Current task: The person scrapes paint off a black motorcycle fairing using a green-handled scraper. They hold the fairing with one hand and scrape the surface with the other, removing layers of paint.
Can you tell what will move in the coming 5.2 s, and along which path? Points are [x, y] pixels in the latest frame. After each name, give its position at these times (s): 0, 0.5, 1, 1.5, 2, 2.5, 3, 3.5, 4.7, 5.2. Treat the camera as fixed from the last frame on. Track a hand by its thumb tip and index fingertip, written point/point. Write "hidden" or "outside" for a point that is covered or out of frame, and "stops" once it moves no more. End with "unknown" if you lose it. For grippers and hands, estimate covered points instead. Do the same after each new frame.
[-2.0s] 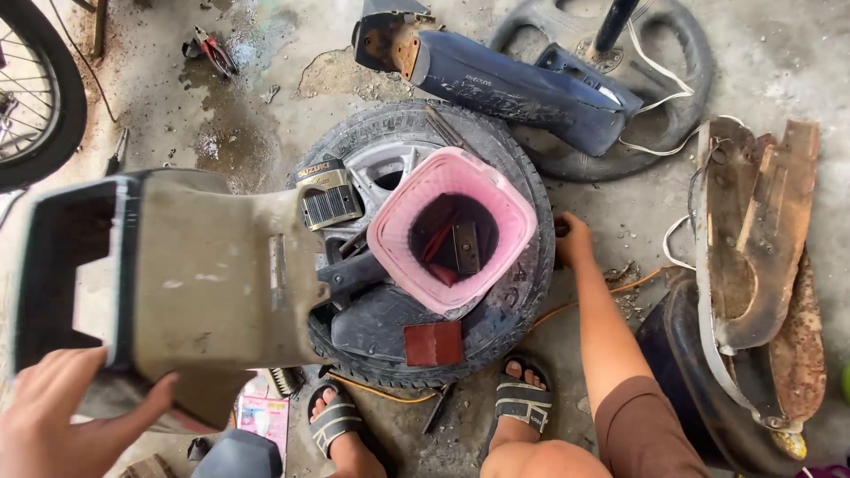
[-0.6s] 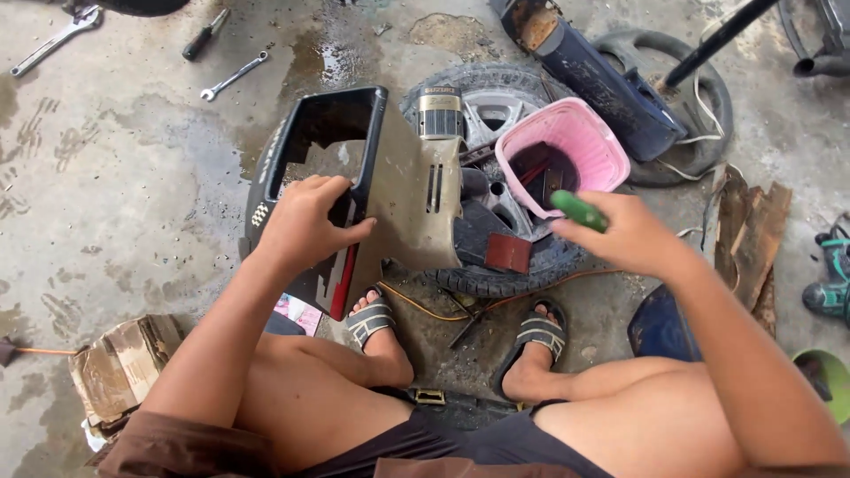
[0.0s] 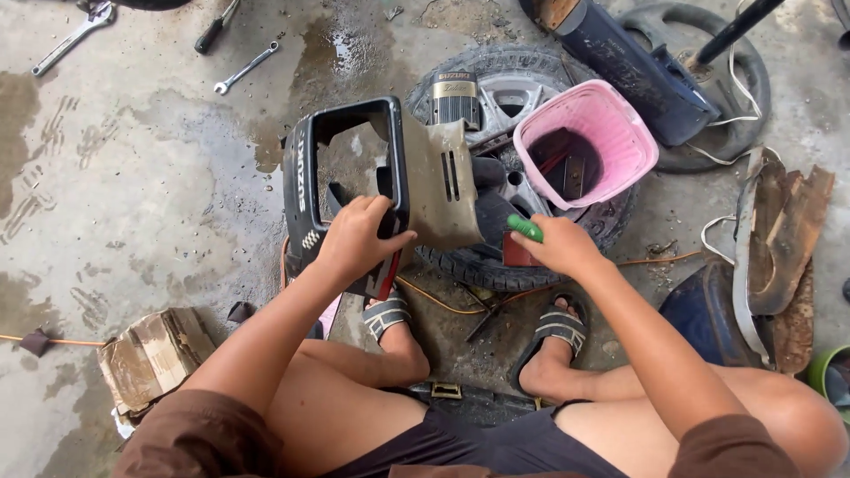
black and beige motorcycle fairing: [379, 186] [385, 181] [358, 218] [354, 232] [347, 224] [325, 228] [346, 222] [374, 210] [369, 198] [361, 194]
green-handled scraper: [522, 226] [552, 182] [556, 190] [487, 235] [480, 264] [431, 170] [469, 127] [496, 176] [462, 254] [460, 247]
long black plastic cover: [489, 173] [489, 173] [489, 173] [489, 173] [489, 173] [444, 177] [450, 134] [467, 139] stops
left hand: [410, 237]/[390, 213] [406, 209]/[372, 204] [285, 150]/[298, 172] [322, 173]/[323, 180] [301, 166]/[302, 172] [272, 172]/[277, 179] [306, 160]/[306, 172] [363, 169]/[335, 138] [378, 161]/[336, 141] [371, 160]/[333, 138]
right hand: [518, 241]/[532, 240] [554, 169]/[543, 171] [624, 199]/[568, 178] [494, 253]/[493, 240] [488, 280]/[477, 254] [427, 205]/[438, 179] [470, 154]/[484, 138] [478, 182]/[487, 174] [459, 266]/[457, 245] [458, 259]/[459, 240]

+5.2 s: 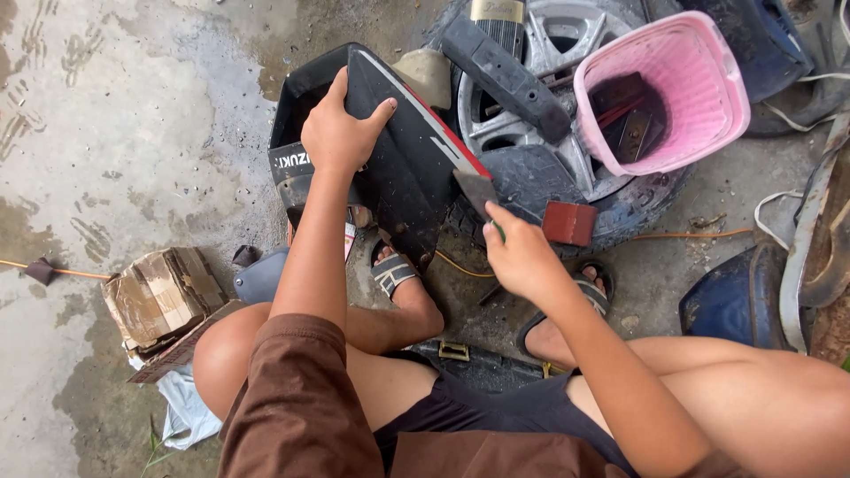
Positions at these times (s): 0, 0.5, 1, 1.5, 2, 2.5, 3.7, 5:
black and beige motorcycle fairing: [379, 143] [372, 161] [372, 144] [367, 130] [366, 138] [370, 144] [368, 136] [368, 137]
green-handled scraper: [489, 215] [514, 232] [497, 245] [462, 232] [456, 223] [500, 200] [500, 214] [491, 190]
left hand: [392, 103]/[347, 73] [369, 115]/[327, 80] [371, 111]/[325, 74] [371, 92]/[326, 58] [374, 94]/[334, 61] stops
right hand: [486, 230]/[488, 206] [513, 248]/[507, 224] [498, 257]/[494, 233] [463, 249]/[458, 219] [453, 237]/[452, 211] [493, 217]/[500, 185] [502, 228]/[492, 199] [492, 209]/[486, 176]

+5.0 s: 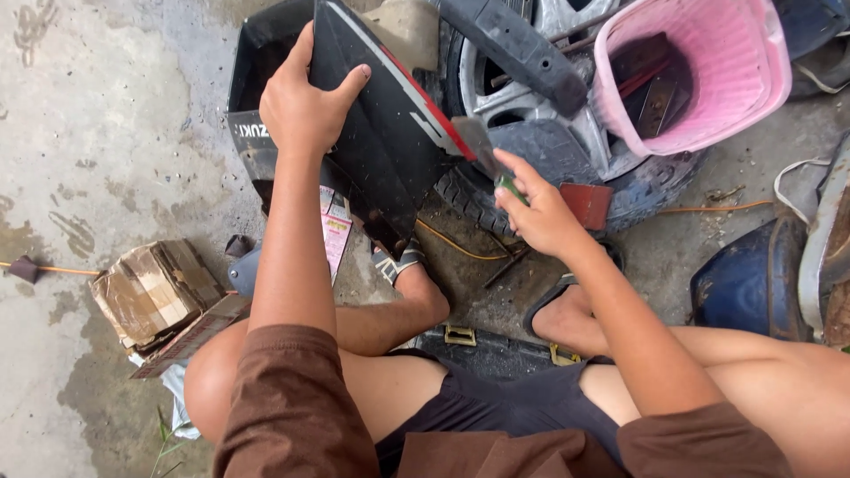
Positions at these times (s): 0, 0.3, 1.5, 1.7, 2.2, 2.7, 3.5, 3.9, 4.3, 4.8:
black and beige motorcycle fairing: [359, 117] [356, 116] [357, 120] [356, 114] [359, 118] [316, 108] [306, 146] [304, 170] [315, 176] [319, 169]
green-handled scraper: [498, 173] [487, 206] [461, 215] [469, 193] [469, 206] [460, 196] [445, 200] [434, 201] [432, 204] [436, 194]
left hand: [363, 71]/[319, 28] [363, 69]/[317, 29] [364, 67]/[316, 29] [363, 66]/[315, 25] [362, 67]/[316, 30] [285, 92]/[261, 106] [338, 146]/[320, 153] [365, 171]/[346, 180] [385, 190]/[367, 185] [390, 197]/[375, 190]
right hand: [500, 194]/[492, 156] [491, 222]/[479, 188] [452, 221]/[457, 188] [458, 206]/[466, 177] [459, 211]/[466, 176] [460, 210]/[456, 174] [449, 217]/[442, 184] [440, 225]/[427, 194] stops

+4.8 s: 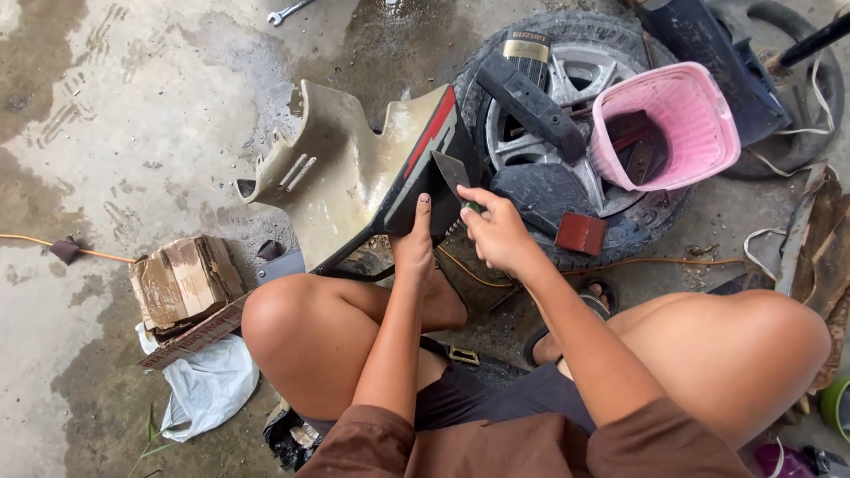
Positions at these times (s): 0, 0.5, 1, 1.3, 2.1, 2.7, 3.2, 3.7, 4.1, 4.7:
green-handled scraper: [464, 195] [467, 190] [475, 193] [476, 200] [477, 212] [481, 203] [480, 203] [476, 203] [472, 203] [469, 210]
right hand: [468, 217]/[458, 198] [467, 211]/[460, 193] [477, 206]/[471, 190] [481, 220]/[472, 201] [474, 220]/[467, 194] [478, 216]/[473, 187] [475, 214]/[472, 184] [472, 218]/[465, 188] [471, 219]/[462, 190] [467, 222]/[460, 195]

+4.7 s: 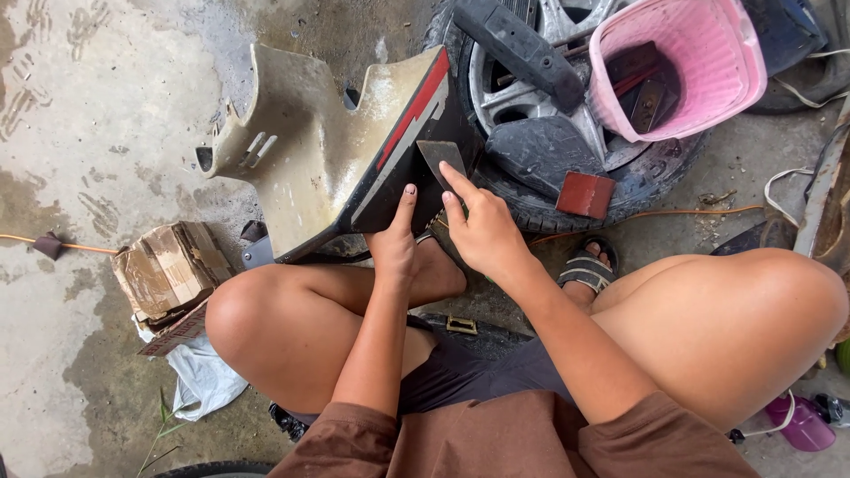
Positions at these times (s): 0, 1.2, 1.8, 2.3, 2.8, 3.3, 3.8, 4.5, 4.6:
black and beige motorcycle fairing: [343, 149] [317, 130] [329, 141] [339, 134] [336, 126] [335, 130] [360, 109] [358, 133] [357, 132]
green-handled scraper: [452, 181] [489, 134] [468, 157] [445, 177] [445, 174] [462, 170] [484, 161] [465, 177] [465, 177]
left hand: [411, 178]/[398, 174] [313, 191]/[319, 181] [323, 178]/[317, 174] [369, 173]/[348, 161] [384, 171]/[360, 156] [395, 167]/[372, 158] [415, 147]/[378, 138] [407, 138]/[374, 130] [408, 139]/[377, 132]
right hand: [450, 196]/[441, 163] [467, 149]/[492, 100] [459, 164]/[455, 122] [444, 191]/[431, 158] [440, 184]/[427, 146] [453, 173]/[449, 145] [476, 165]/[470, 140] [459, 181]/[455, 161] [458, 178]/[454, 158]

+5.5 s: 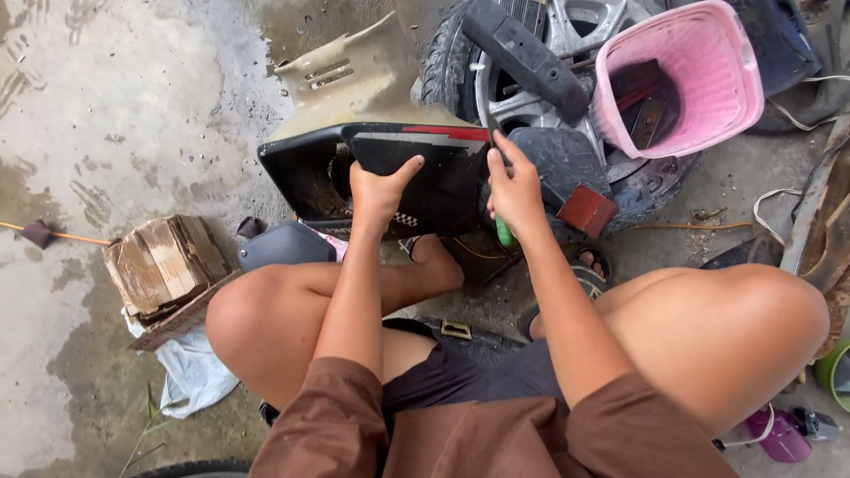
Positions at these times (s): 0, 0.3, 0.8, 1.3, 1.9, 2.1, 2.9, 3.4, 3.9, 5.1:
green-handled scraper: [497, 159] [475, 203] [472, 198] [472, 185] [470, 187] [474, 182] [489, 168] [483, 186] [493, 176] [485, 191]
left hand: [418, 164]/[390, 152] [422, 160]/[387, 150] [420, 162]/[383, 151] [418, 163]/[382, 146] [419, 161]/[384, 143] [420, 162]/[384, 145] [420, 162]/[377, 147] [419, 164]/[378, 150] [408, 185]/[366, 172] [420, 163]/[364, 147]
right hand: [491, 161]/[491, 145] [468, 200]/[467, 178] [465, 196]/[465, 175] [468, 186]/[467, 166] [461, 188]/[461, 167] [466, 182]/[466, 161] [479, 171]/[479, 153] [481, 184]/[479, 168] [485, 177]/[486, 161] [481, 186]/[481, 170]

